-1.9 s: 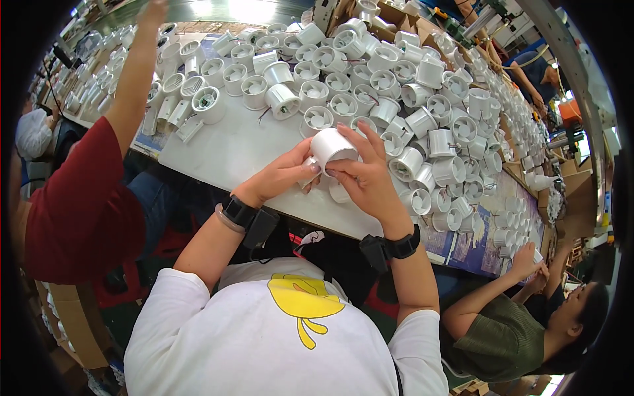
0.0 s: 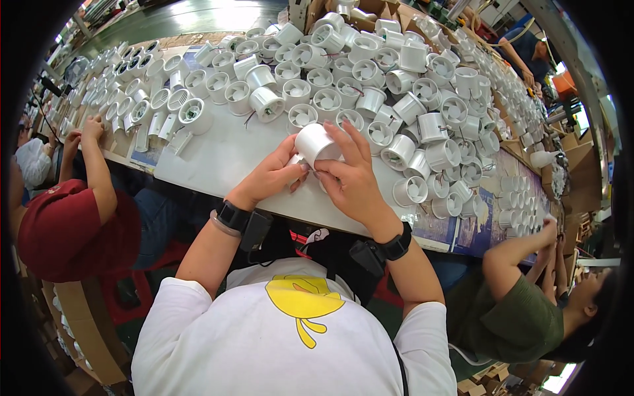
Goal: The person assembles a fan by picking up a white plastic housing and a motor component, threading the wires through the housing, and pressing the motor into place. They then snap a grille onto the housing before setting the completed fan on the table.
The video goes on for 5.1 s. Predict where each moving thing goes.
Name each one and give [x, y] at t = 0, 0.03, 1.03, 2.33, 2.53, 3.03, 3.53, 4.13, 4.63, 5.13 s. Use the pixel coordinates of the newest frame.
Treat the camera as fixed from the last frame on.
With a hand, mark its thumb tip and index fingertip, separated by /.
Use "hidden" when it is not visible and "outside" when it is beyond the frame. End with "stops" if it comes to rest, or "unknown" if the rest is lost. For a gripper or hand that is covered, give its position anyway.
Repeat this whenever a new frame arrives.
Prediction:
white fan housing with handle: [316, 145] [317, 144] [326, 134] [310, 160] [310, 161] [312, 163] [313, 172] [347, 170] [347, 174] [323, 140]
round white fan motor with wires: hidden hidden [358, 167] [331, 150] [330, 151] [325, 154] [324, 160] [354, 157] [341, 143] [327, 130]
left hand: [303, 165]/[312, 136] [303, 165]/[312, 136] [318, 156]/[319, 131] [315, 166]/[309, 156] [312, 164]/[308, 158] [309, 176]/[308, 169] [302, 189]/[298, 180] [337, 139]/[354, 137] [334, 148]/[356, 142] [326, 130]/[328, 109]
right hand: [321, 176]/[319, 165] [322, 176]/[320, 164] [347, 176]/[355, 140] [337, 161]/[320, 131] [337, 162]/[316, 133] [337, 164]/[308, 139] [331, 179]/[310, 150] [355, 174]/[337, 140] [352, 165]/[334, 149] [360, 179]/[351, 154]

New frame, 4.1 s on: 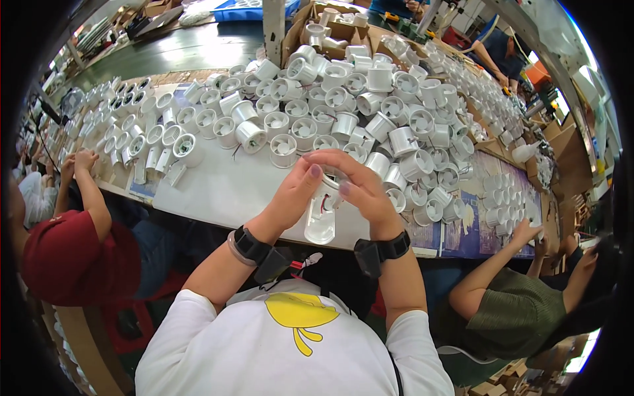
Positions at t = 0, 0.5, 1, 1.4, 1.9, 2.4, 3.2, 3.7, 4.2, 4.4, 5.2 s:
white fan housing with handle: [325, 188] [326, 191] [302, 164] [295, 160] [290, 158] [293, 161] [297, 170] [299, 189] [298, 198] [296, 196] [303, 203]
round white fan motor with wires: [331, 176] [318, 165] [305, 154] [298, 151] [293, 150] [295, 153] [300, 162] [308, 171] hidden hidden hidden
left hand: [313, 161]/[331, 158] [311, 169]/[333, 163] [303, 154]/[305, 135] [299, 150]/[297, 133] [294, 150]/[290, 132] [290, 148]/[294, 136] [288, 155]/[289, 147] [310, 219]/[302, 167] [309, 220]/[304, 177] [308, 223]/[303, 177] [313, 225]/[315, 178]
right hand: [331, 191]/[313, 162] [328, 183]/[311, 170] [336, 194]/[325, 172] [321, 198]/[310, 187] [318, 191]/[313, 182] [321, 184]/[316, 176] [315, 177]/[313, 163] [326, 185]/[320, 167] [328, 197]/[314, 191] [329, 191]/[320, 185] [324, 197]/[321, 190]

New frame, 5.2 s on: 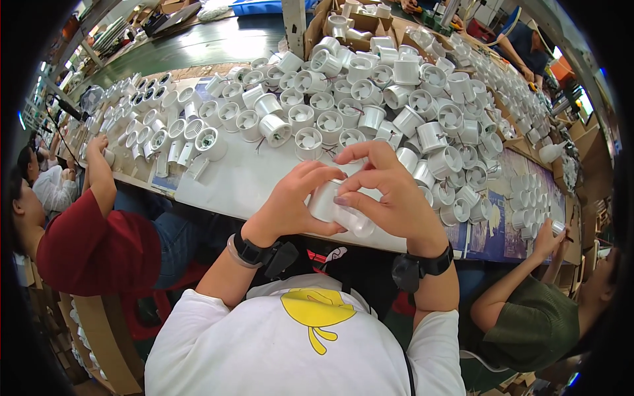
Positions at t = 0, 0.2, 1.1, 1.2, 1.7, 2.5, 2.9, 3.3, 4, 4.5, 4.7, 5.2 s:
white fan housing with handle: [328, 200] [326, 199] [324, 204] [324, 199] [337, 188] [342, 187] [341, 186] [339, 179] [336, 181] [335, 188] stops
left hand: [337, 223]/[341, 175] [335, 225]/[337, 177] [335, 234]/[336, 171] [334, 231]/[335, 171] [352, 221]/[332, 134] [360, 215]/[338, 137] [358, 215]/[339, 137] [358, 206]/[334, 134] [355, 209]/[341, 149] [356, 213]/[342, 158] [355, 220]/[340, 166] [351, 217]/[341, 169]
right hand: [349, 195]/[347, 188] [354, 193]/[350, 186] [340, 202]/[332, 196] [342, 201]/[336, 193] [355, 166]/[338, 157] [347, 163]/[336, 161] [345, 163]/[335, 161] [357, 165]/[346, 160] [360, 180]/[356, 172] [350, 177]/[345, 170] [348, 167]/[345, 163] [357, 171]/[349, 162]

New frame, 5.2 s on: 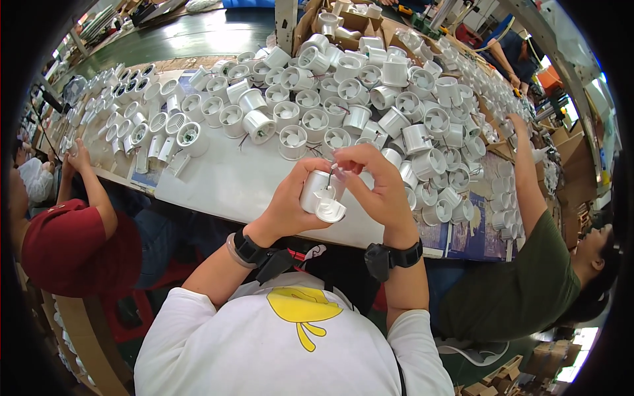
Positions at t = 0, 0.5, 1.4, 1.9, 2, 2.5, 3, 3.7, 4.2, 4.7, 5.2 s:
white fan housing with handle: [321, 192] [320, 197] [317, 198] [324, 183] [331, 185] [348, 185] [344, 194] [335, 188] [334, 184] [334, 193] [344, 182]
left hand: [337, 217]/[327, 169] [338, 220]/[327, 172] [335, 223]/[323, 174] [347, 217]/[324, 157] [351, 216]/[323, 154] [332, 172]/[345, 160] [328, 180]/[339, 172] [328, 187]/[327, 153] [321, 174]/[330, 147] [319, 185]/[331, 159] [352, 189]/[343, 162]
right hand: [344, 172]/[337, 162] [333, 178]/[331, 171] [328, 181]/[322, 174] [348, 168]/[335, 158] [352, 178]/[340, 161] [369, 176]/[358, 160] [363, 185]/[357, 174] [353, 188]/[354, 163] [358, 179]/[355, 160] [358, 189]/[355, 177] [364, 173]/[359, 164]

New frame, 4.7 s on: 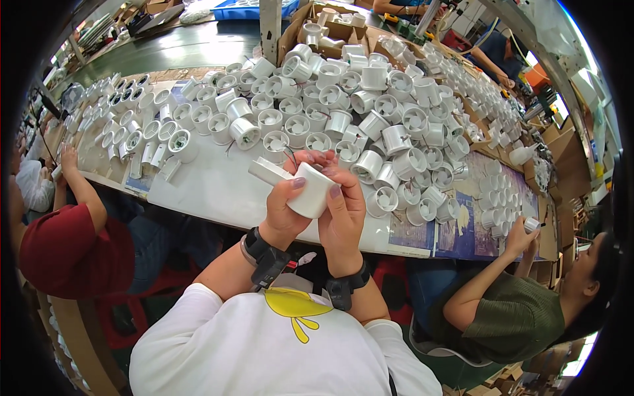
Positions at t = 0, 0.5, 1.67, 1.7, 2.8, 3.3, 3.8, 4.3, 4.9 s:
white fan housing with handle: [311, 191] [320, 180] [327, 183] [330, 182] [314, 181] [321, 187] [342, 167] [318, 187] [316, 188]
left hand: [297, 183]/[309, 159] [329, 188]/[321, 162] [346, 210]/[331, 154] [348, 210]/[334, 154] [326, 201]/[322, 159] [330, 202]/[327, 163] [324, 197]/[280, 130] [326, 190]/[321, 155] [338, 193]/[335, 154]
right hand: [335, 187]/[331, 175] [342, 172]/[338, 164] [346, 190]/[338, 147] [346, 187]/[335, 147] [347, 168]/[330, 150] [355, 166]/[340, 157] [361, 164]/[362, 150] [342, 174]/[338, 169] [343, 175]/[334, 162]

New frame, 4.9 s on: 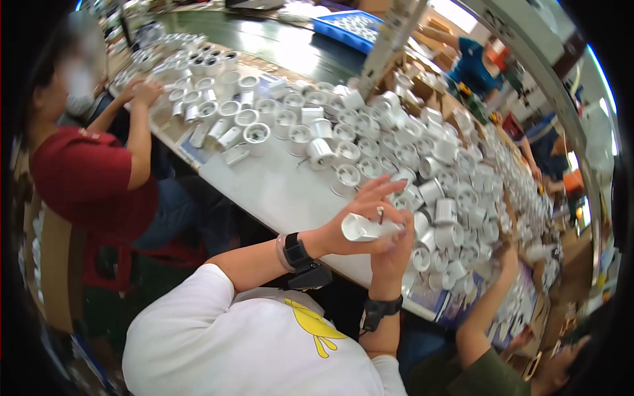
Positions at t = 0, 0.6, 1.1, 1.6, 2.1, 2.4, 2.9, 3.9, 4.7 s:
white fan housing with handle: [384, 233] [347, 219] [260, 153] stops
round white fan motor with wires: hidden [348, 219] [260, 151] stops
white fan housing with grille: [246, 118] [246, 118] [246, 118] [248, 117] [262, 106] [324, 209] [323, 204] [321, 203] [350, 213]
white fan housing with grille: [229, 109] [229, 109] [229, 109] [229, 109] [239, 89] [315, 181] [312, 174] stops
left hand: [390, 240]/[403, 208] [341, 245]/[351, 207] [268, 171]/[257, 152] [241, 138]/[229, 129] [251, 134]/[241, 112] [302, 232]/[304, 207] [288, 190]/[289, 165] [268, 148]/[264, 127] [340, 233]/[347, 198]
right hand: [402, 227]/[394, 213] [341, 231]/[355, 204] [333, 221]/[337, 200] [329, 232]/[327, 221] [339, 226]/[339, 214] [375, 216]/[384, 200] [369, 220]/[373, 207] [312, 216]/[330, 189] [395, 258]/[417, 246]

